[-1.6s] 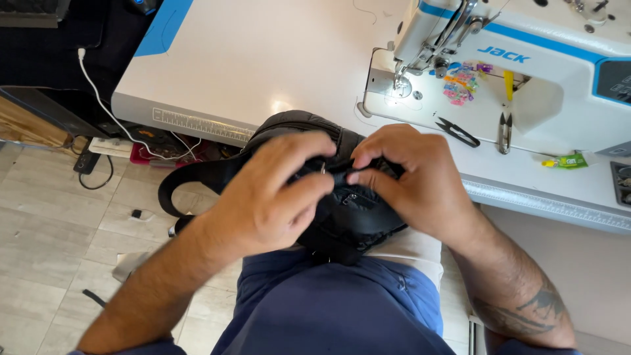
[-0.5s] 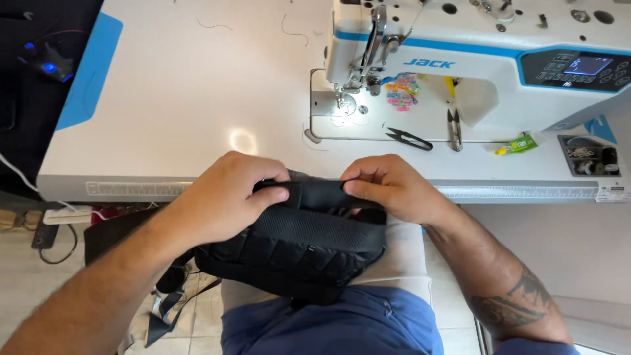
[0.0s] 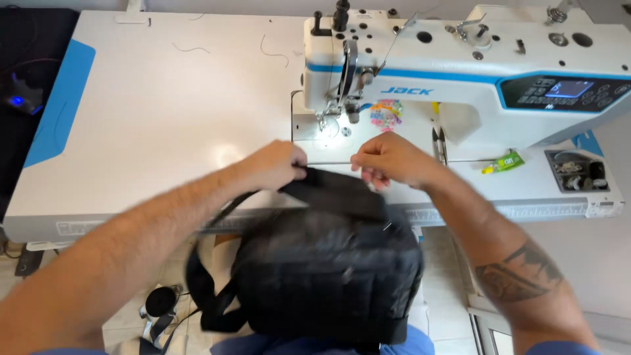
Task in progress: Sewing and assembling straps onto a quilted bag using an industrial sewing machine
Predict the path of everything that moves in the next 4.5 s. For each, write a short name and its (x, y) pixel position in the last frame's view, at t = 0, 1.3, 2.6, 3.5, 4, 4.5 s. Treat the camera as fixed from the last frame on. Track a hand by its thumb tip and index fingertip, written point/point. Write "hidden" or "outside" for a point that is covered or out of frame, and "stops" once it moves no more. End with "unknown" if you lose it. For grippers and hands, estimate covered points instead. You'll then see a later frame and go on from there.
black quilted bag with strap: (325, 271) (316, 224) (322, 231) (326, 234) (329, 235) (325, 231)
left hand: (306, 173)/(308, 170) (317, 158)/(311, 151) (315, 139)/(313, 134) (313, 116)/(310, 115) (313, 112)/(308, 113) (317, 151)/(321, 136)
right hand: (356, 157)/(355, 163) (350, 161)/(363, 135) (357, 137)/(366, 144) (375, 165)/(380, 166) (374, 168)/(378, 168) (368, 168)/(370, 167)

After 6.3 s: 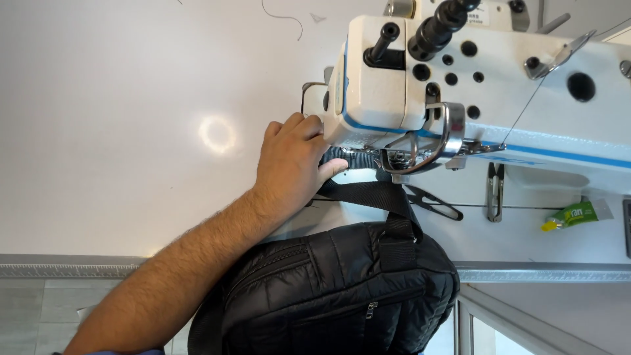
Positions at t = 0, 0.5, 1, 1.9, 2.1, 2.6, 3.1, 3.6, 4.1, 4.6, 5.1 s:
black quilted bag with strap: (335, 291) (337, 289) (334, 309) (331, 289) stops
left hand: (341, 165)/(323, 148) (342, 163)/(323, 147) (341, 168)/(331, 145) (345, 174)/(330, 141) stops

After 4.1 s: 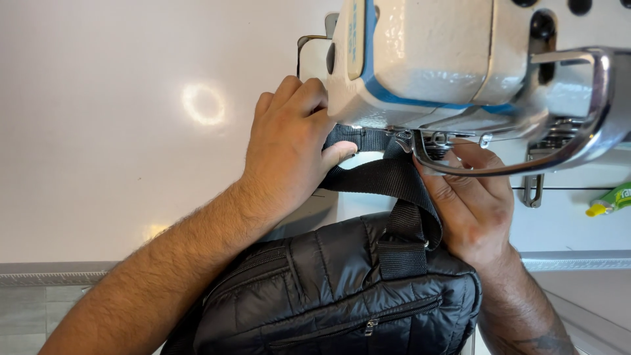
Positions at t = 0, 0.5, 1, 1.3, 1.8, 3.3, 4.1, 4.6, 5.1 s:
left hand: (355, 156)/(333, 118) (356, 154)/(333, 118) (355, 152)/(334, 118) (355, 154)/(339, 114) (358, 153)/(339, 115) (348, 131)/(328, 113) (354, 131)/(333, 117) (345, 138)/(330, 113) (353, 123)/(332, 111)

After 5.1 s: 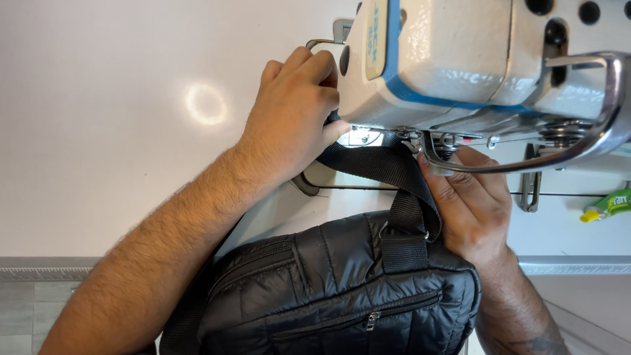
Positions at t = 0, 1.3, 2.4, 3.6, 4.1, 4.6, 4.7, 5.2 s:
black quilted bag with strap: (340, 288) (339, 289) (339, 292) (344, 273) (349, 288) (345, 326) (342, 331) (336, 319)
black thread snips: hidden hidden hidden (466, 194) (466, 194) (466, 194) (466, 194) (455, 187)
left hand: (358, 122)/(338, 110) (341, 104)/(338, 110) (351, 110)/(346, 106) (349, 116)/(334, 102) (353, 172)/(344, 155) (342, 240)/(341, 222) (336, 243)/(343, 214) (335, 196)/(335, 198)

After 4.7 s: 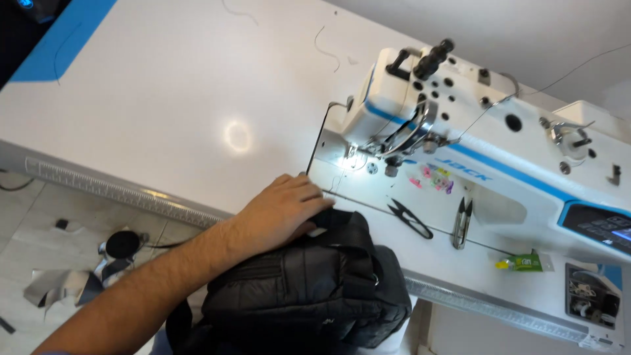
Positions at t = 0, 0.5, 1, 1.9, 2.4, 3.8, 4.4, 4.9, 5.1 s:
black quilted bag with strap: (306, 291) (302, 289) (294, 298) (302, 288) (298, 281) (312, 262) (316, 264) (313, 266) (310, 267)
black thread snips: (410, 219) (404, 215) (399, 216) hidden hidden (339, 213) (335, 216) (341, 217) (343, 218)
left hand: (317, 224)/(327, 204) (324, 193)/(323, 195) (318, 181)/(326, 181) (325, 191)/(331, 195) (333, 193)/(337, 194) (330, 197)/(331, 197) (327, 196)/(327, 200) (324, 192)/(328, 196) (323, 190)/(328, 194)
right hand: (578, 262)/(564, 268) (405, 216)/(412, 198) (394, 221)/(401, 205) (358, 218)/(344, 216) (343, 204)/(352, 208) (329, 214)/(340, 207) (329, 217)/(342, 215) (332, 225)/(341, 222) (333, 221)/(344, 214)

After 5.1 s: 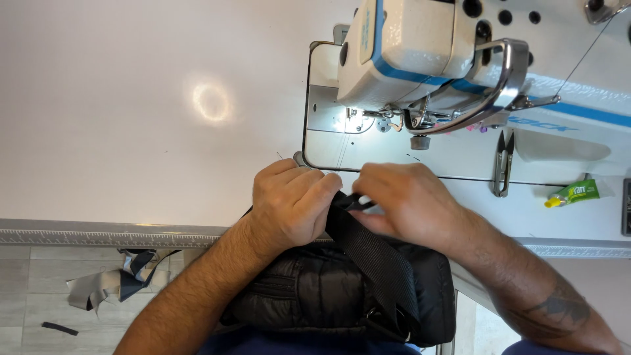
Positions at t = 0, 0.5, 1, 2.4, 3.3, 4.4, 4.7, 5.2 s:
black quilted bag with strap: (337, 291) (336, 294) (335, 297) (324, 296) (330, 297) (343, 338) (341, 338) (341, 344)
black thread snips: (361, 202) (389, 179) (383, 185) (368, 202) (393, 191) (371, 229) (368, 238) (382, 248)
left hand: (331, 186)/(338, 185) (337, 209)/(347, 203) (324, 219)/(344, 213) (334, 203)/(337, 200) (310, 217)/(313, 222) (325, 272)/(314, 282) (327, 274)/(315, 288) (333, 276)/(321, 287)
right hand: (350, 210)/(362, 198) (352, 195)/(374, 191) (352, 201)/(370, 198) (358, 216)/(369, 199) (360, 207)/(378, 200) (352, 241)/(356, 238) (349, 254)/(357, 248) (366, 266)/(369, 258)

